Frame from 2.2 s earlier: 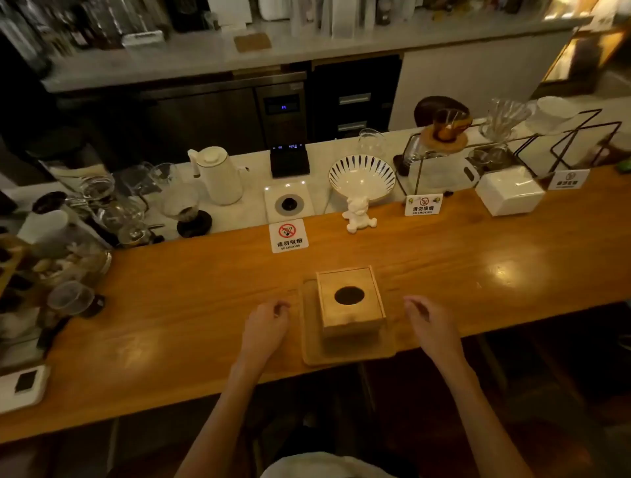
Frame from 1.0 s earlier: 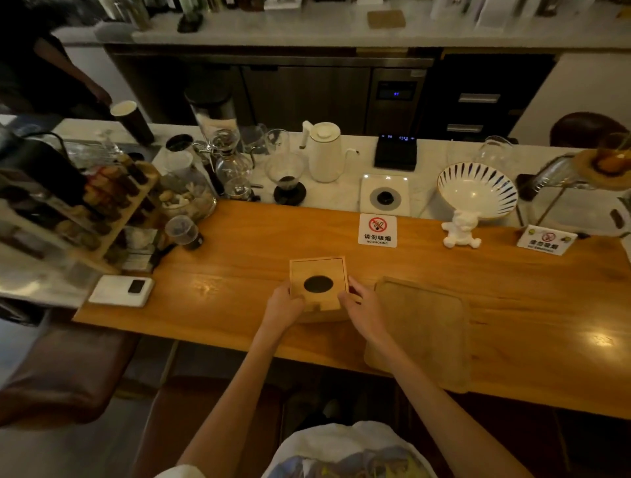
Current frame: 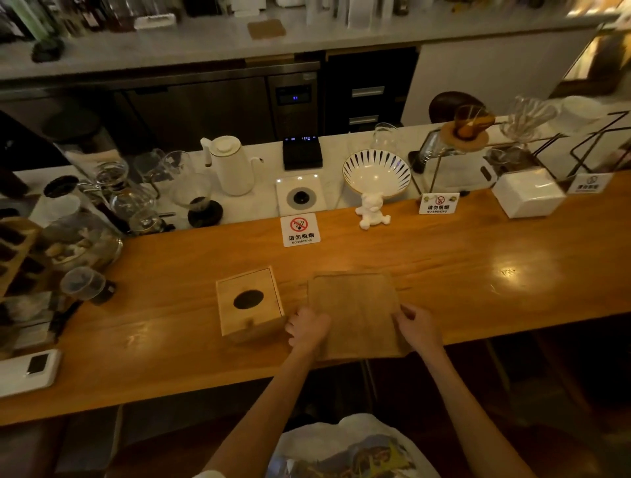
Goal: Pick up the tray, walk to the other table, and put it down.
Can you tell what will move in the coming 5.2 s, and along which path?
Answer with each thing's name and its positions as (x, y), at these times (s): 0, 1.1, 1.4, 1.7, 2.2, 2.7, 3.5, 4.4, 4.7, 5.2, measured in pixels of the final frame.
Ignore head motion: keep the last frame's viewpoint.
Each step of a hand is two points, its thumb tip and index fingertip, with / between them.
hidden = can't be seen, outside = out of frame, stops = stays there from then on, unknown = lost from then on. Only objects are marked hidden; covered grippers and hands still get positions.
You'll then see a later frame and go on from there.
square wooden tray: (356, 315) (498, 345) outside outside outside outside hidden hidden hidden outside
left hand: (328, 318)/(308, 309) (457, 294)/(440, 275) (616, 391)/(603, 363) outside outside outside unknown
right hand: (394, 309)/(394, 308) (566, 364)/(578, 367) outside outside outside outside unknown

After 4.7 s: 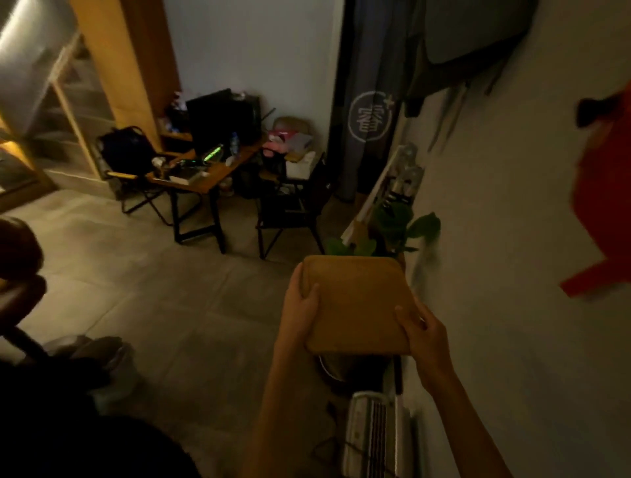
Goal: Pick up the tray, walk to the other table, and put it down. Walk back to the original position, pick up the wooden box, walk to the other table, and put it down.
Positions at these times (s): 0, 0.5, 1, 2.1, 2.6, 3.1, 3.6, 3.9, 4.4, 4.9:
square wooden tray: (357, 305) (272, 209) (150, 163) outside outside outside outside outside stops
left hand: (320, 280)/(301, 259) (246, 202)/(241, 206) (126, 175)/(108, 184) outside outside outside outside outside stops
right hand: (395, 304)/(411, 287) (300, 204)/(305, 198) (171, 164)/(188, 162) outside outside outside outside outside stops

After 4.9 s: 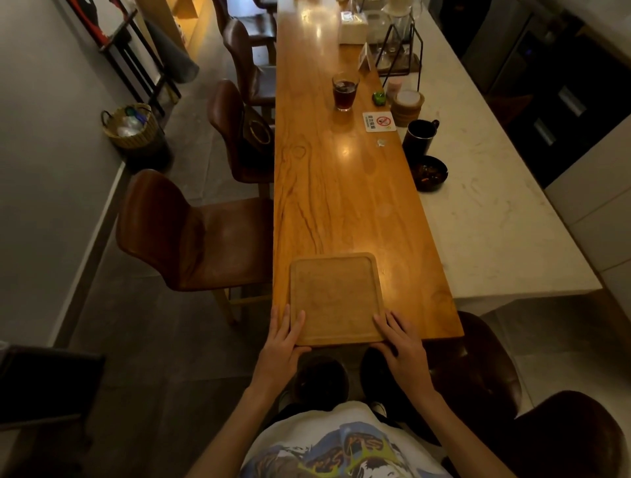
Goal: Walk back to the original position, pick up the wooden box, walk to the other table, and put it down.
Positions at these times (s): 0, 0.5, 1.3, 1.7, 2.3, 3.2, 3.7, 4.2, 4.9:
left hand: (307, 348)/(300, 311) (307, 349)/(300, 310) (307, 348)/(300, 310) (306, 347)/(300, 310) (307, 348)/(300, 314) (33, 310)/(49, 316) outside (35, 32)/(43, 42) outside
right hand: (375, 347)/(378, 314) (375, 347)/(378, 314) (375, 347)/(379, 315) (376, 346)/(379, 315) (375, 345)/(379, 314) (128, 284)/(150, 302) outside (72, 27)/(86, 42) outside

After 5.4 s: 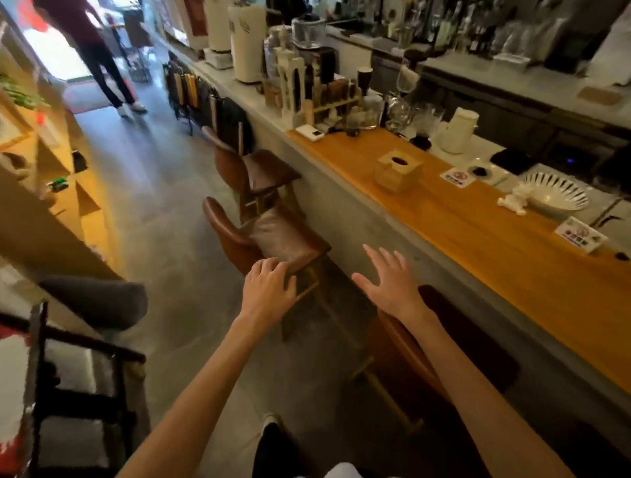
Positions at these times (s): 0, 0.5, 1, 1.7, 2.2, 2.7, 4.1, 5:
wooden tissue box with oval hole: (398, 171) (398, 171) (398, 171) (401, 174) (451, 189) (456, 333) hidden hidden
left hand: (292, 278)/(290, 268) (339, 186)/(342, 180) (368, 153)/(369, 155) (410, 147)/(410, 150) (469, 164)/(492, 157) (490, 289)/(534, 310) unknown
right hand: (355, 273)/(367, 244) (380, 196)/(401, 201) (404, 172)/(417, 178) (415, 157)/(429, 161) (463, 173)/(477, 189) (450, 324)/(468, 359) unknown

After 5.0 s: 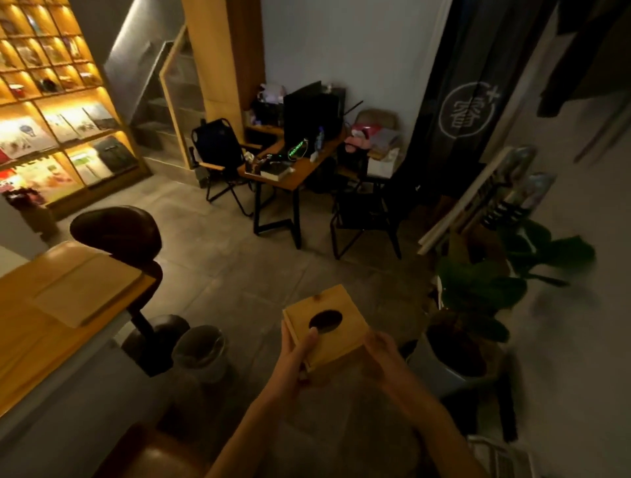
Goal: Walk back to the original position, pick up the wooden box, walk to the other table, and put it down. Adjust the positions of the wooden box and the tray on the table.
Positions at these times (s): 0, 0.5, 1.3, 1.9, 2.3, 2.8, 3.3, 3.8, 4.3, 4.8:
wooden tissue box with oval hole: (327, 329) (288, 201) (152, 177) (102, 188) (39, 216) (39, 235) (48, 235) (51, 238) (48, 245) (48, 245)
left hand: (321, 331)/(296, 314) (282, 197)/(263, 203) (157, 170)/(129, 191) (101, 184)/(98, 209) (30, 211)/(17, 243) (40, 234)/(28, 259) (47, 229)/(39, 259) (84, 232)/(52, 242) (88, 246)/(47, 248) (90, 247)/(47, 245)
right hand: (363, 336)/(362, 333) (320, 191)/(309, 200) (165, 171)/(161, 183) (103, 190)/(98, 195) (43, 211)/(34, 221) (44, 226)/(31, 237) (56, 228)/(44, 238) (77, 236)/(50, 244) (69, 241)/(44, 248) (73, 243)/(42, 246)

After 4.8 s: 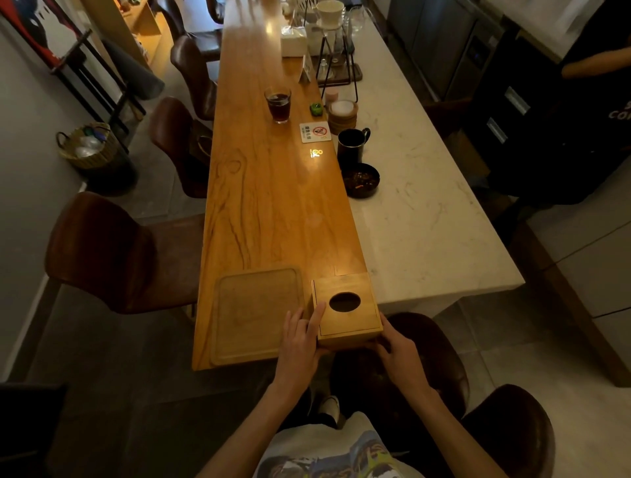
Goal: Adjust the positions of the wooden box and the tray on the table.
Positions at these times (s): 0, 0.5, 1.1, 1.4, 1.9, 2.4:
left hand: (328, 352)/(318, 300) (328, 354)/(320, 299) (344, 325)/(316, 294) (345, 331)/(328, 304) (343, 330)/(329, 306) (302, 323)/(289, 293)
right hand: (372, 346)/(371, 309) (373, 344)/(372, 308) (365, 321)/(363, 307) (363, 323)/(359, 312) (366, 325)/(363, 312) (349, 329)/(366, 284)

